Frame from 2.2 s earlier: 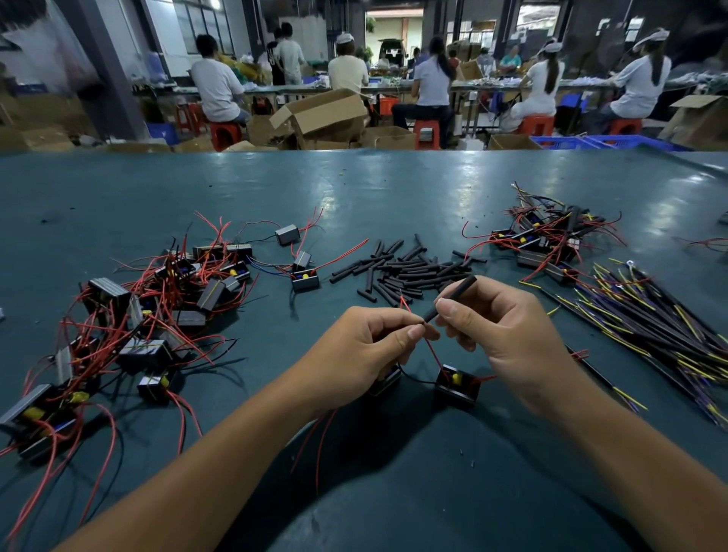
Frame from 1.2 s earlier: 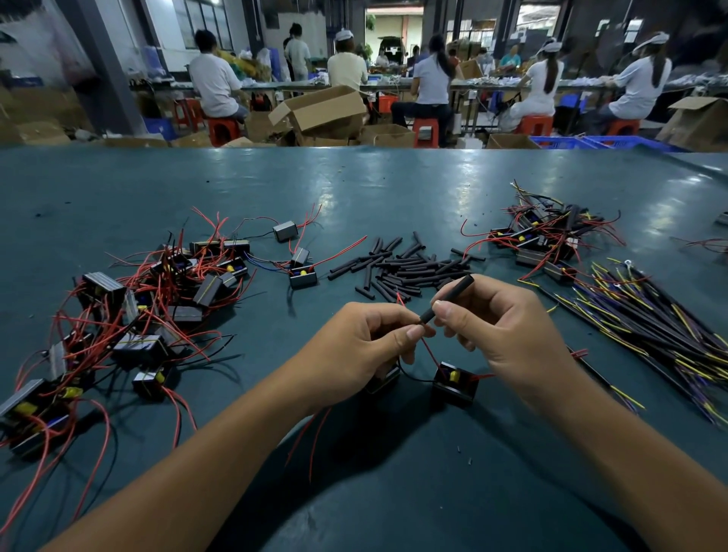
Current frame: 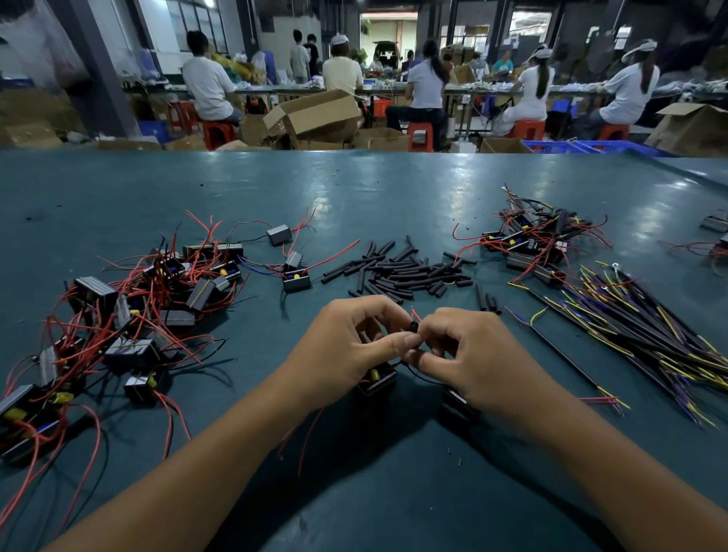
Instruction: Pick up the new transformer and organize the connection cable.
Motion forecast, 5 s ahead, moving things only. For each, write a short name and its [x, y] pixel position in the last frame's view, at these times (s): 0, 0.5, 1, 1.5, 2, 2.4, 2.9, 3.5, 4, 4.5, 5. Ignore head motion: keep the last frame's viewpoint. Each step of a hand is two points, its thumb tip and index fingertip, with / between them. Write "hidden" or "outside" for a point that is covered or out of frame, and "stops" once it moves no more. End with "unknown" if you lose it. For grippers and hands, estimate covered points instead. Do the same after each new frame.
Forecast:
small black transformer with red wires: [377, 379] [386, 382] [403, 393] [412, 387] [400, 386] [398, 391] [387, 390] [388, 386] stops
small black transformer with red wires: [460, 404] [467, 392] [463, 393] [470, 394] [428, 420] [410, 426] stops
short black heat-shrink tube: [414, 328] [413, 343] [424, 345] [412, 334] [414, 321] [421, 332] [406, 330] [400, 320] stops
left hand: [418, 340]/[412, 335] [422, 334]/[420, 333] [432, 350]/[425, 348] [412, 372]/[395, 359] [420, 342]/[409, 340] [439, 363]/[414, 351] [419, 368]/[401, 351] [416, 342]/[410, 343] stops
right hand: [405, 356]/[421, 356] [422, 319]/[423, 322] [436, 308]/[438, 318] [463, 288]/[463, 294] [419, 372]/[429, 378] [442, 329]/[438, 340] [369, 291]/[392, 291] [405, 278]/[410, 278] [475, 287]/[468, 287] [467, 292]/[460, 290] [470, 289]/[462, 287]

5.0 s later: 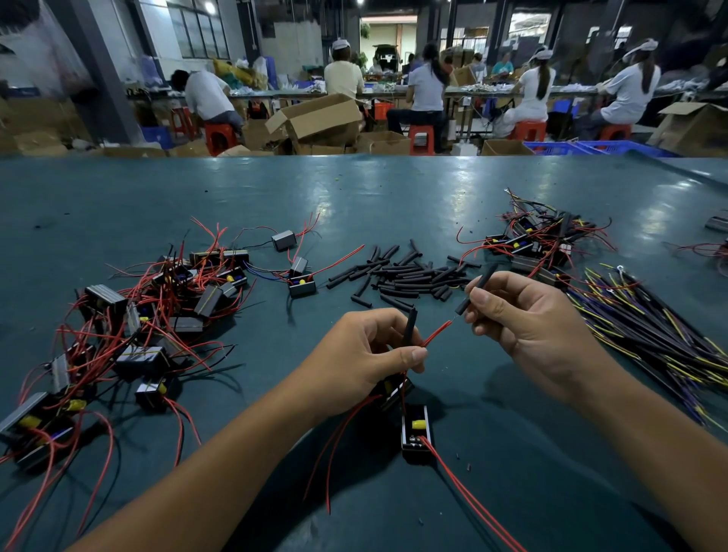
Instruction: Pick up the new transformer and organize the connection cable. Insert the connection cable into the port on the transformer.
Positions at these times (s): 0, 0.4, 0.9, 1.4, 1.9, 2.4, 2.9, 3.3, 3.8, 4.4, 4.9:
small black transformer with red wires: [395, 390] [393, 393] [400, 393] [395, 399] [392, 403] [385, 434] [377, 402] [371, 380] stops
small black transformer with red wires: [416, 431] [414, 434] [418, 434] [417, 433] [399, 447] [399, 454] [353, 412] stops
short black heat-shrink tube: [409, 328] [406, 331] [407, 329] [413, 330] [433, 342] [442, 363] [433, 356] [419, 360] stops
short black heat-shrink tube: [477, 289] [469, 299] [447, 322] [428, 347] [440, 358] [441, 377] [422, 371] [414, 371] stops
black cable with yellow and purple wires: hidden hidden hidden hidden hidden hidden hidden hidden [527, 306] [460, 351] [432, 365]
left hand: [422, 352]/[418, 350] [420, 353]/[418, 353] [421, 362]/[416, 351] [407, 359]/[407, 354] [429, 372]/[419, 365] [430, 405]/[419, 386] [403, 387]/[407, 367] [371, 312]/[369, 315] [394, 310]/[394, 315] [414, 323]/[414, 330] [410, 313]/[407, 324]
right hand: [476, 295]/[467, 293] [468, 307]/[458, 302] [446, 333]/[438, 324] [415, 366]/[417, 362] [431, 394]/[432, 389] [480, 341]/[491, 346] [582, 320]/[594, 324] [577, 301]/[588, 313] [475, 327]/[462, 334] [436, 360]/[429, 366] [420, 380]/[426, 379]

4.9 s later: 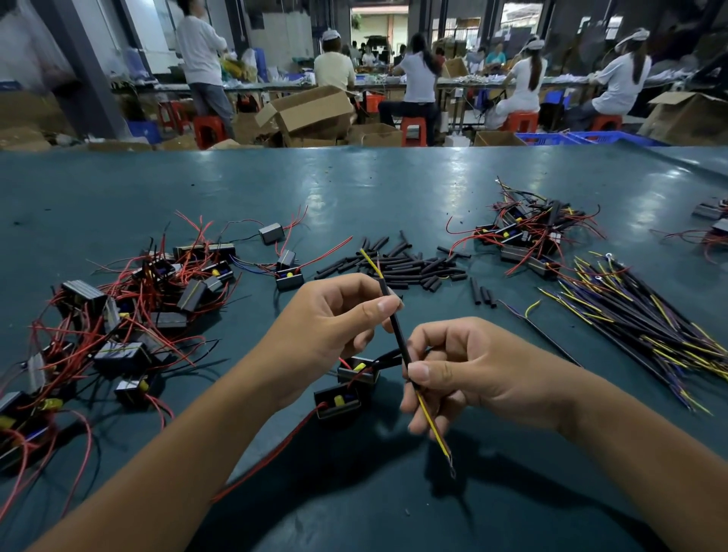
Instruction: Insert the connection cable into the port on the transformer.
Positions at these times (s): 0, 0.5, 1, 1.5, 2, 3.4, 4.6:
black cable with yellow and purple wires: [402, 344] [415, 346] [421, 346] [596, 314] [583, 339] stops
black cable with yellow and purple wires: hidden hidden hidden hidden hidden [465, 315] [434, 338]
left hand: [396, 300]/[394, 312] [395, 307]/[395, 306] [364, 273]/[369, 288] [356, 275]/[366, 296] [361, 284]/[368, 304] [438, 386]/[431, 396] [385, 297]/[387, 303]
right hand: [405, 368]/[412, 366] [412, 363]/[418, 365] [422, 357]/[422, 364] [537, 296]/[549, 310] [601, 310]/[600, 313] [475, 260]/[471, 256] [410, 344]/[405, 330]

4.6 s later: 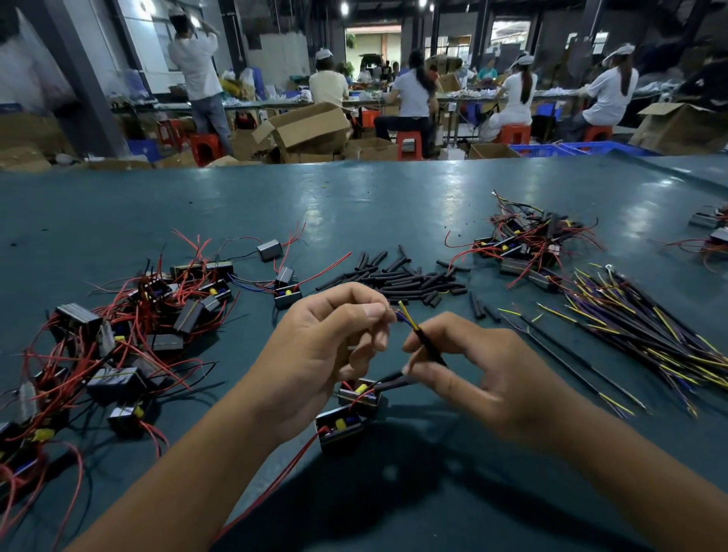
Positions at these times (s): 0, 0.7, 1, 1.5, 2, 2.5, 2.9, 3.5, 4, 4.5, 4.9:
short black heat-shrink tube: [390, 378] [390, 378] [390, 378] [390, 378] [390, 378] [390, 378] [390, 378] [390, 378] [418, 366] [445, 353] [450, 363]
short black heat-shrink tube: [395, 385] [395, 385] [395, 385] [395, 385] [395, 385] [395, 385] [395, 385] [395, 385] [431, 388] hidden hidden
black cable with yellow and purple wires: [438, 359] [446, 321] [444, 324] [448, 320] [446, 318] [449, 320] [485, 329] [488, 315] [537, 391] [522, 390] [512, 362]
left hand: [386, 318]/[389, 324] [408, 324]/[407, 336] [397, 328]/[395, 351] [388, 326]/[386, 346] [399, 307]/[400, 318] [399, 312]/[406, 328] [403, 318]/[397, 334] [454, 344]/[445, 350] [443, 403]/[444, 374] [426, 355]/[425, 355] [434, 352]/[429, 364]
right hand: [413, 365]/[407, 350] [442, 325]/[433, 331] [438, 326]/[437, 329] [445, 322]/[442, 326] [447, 319]/[439, 326] [448, 320]/[438, 323] [448, 315]/[439, 331] [492, 319]/[462, 291] [473, 354]/[464, 348] [465, 349]/[473, 362] [472, 331]/[469, 334]

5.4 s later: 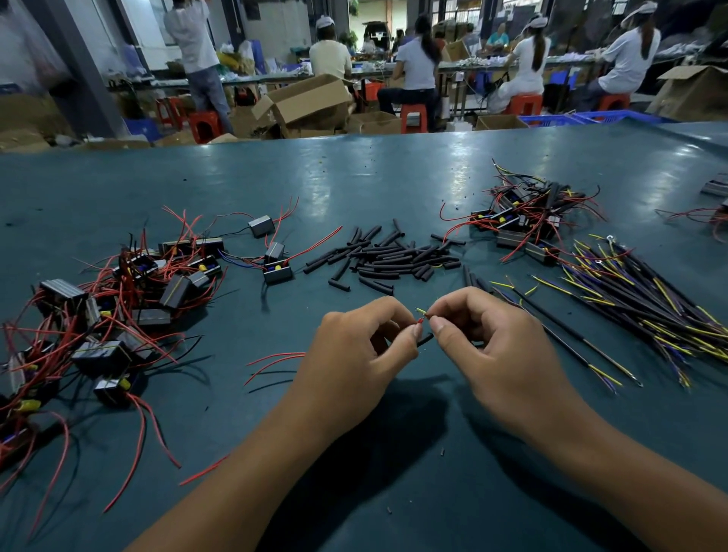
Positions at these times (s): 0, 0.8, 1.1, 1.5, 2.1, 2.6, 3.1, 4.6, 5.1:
short black heat-shrink tube: [424, 339] [430, 345] hidden hidden hidden hidden [397, 368] stops
black cable with yellow and purple wires: [478, 344] [473, 340] [470, 340] [472, 343] [471, 346] [455, 353] [462, 350] stops
left hand: [418, 327]/[415, 337] [422, 328]/[422, 339] [423, 330]/[421, 336] [428, 341]/[418, 341] [421, 320]/[413, 331] [401, 329]/[396, 354] [415, 342]/[408, 330] [421, 348]/[411, 331] [418, 337]/[409, 339]
right hand: [433, 320]/[431, 325] [427, 320]/[426, 328] [430, 324]/[425, 328] [419, 329]/[424, 331] [425, 337]/[421, 343] [415, 344]/[412, 345] [421, 342]/[420, 342] stops

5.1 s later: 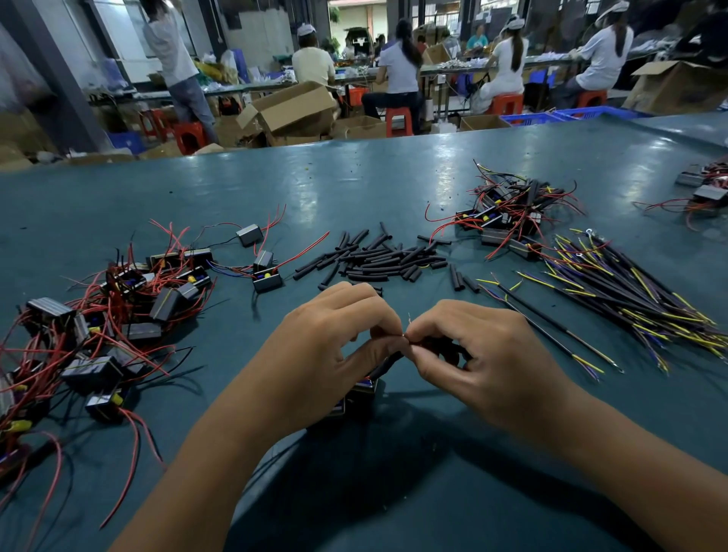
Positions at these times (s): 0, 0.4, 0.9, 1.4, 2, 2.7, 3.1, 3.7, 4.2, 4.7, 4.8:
short black heat-shrink tube: [386, 365] [388, 363] [387, 362] [395, 355] [399, 355] [394, 361] stops
black cable with yellow and purple wires: [449, 349] [448, 349] [450, 345] [455, 336] [463, 336] stops
left hand: [404, 335]/[396, 337] [403, 329]/[393, 344] [395, 338]/[395, 335] [396, 327]/[395, 318] [386, 320]/[407, 302] [401, 327]/[402, 323] [404, 326]/[399, 328] [408, 340]/[400, 340] [404, 319]/[398, 321] [404, 333]/[403, 350] [407, 331]/[399, 329]

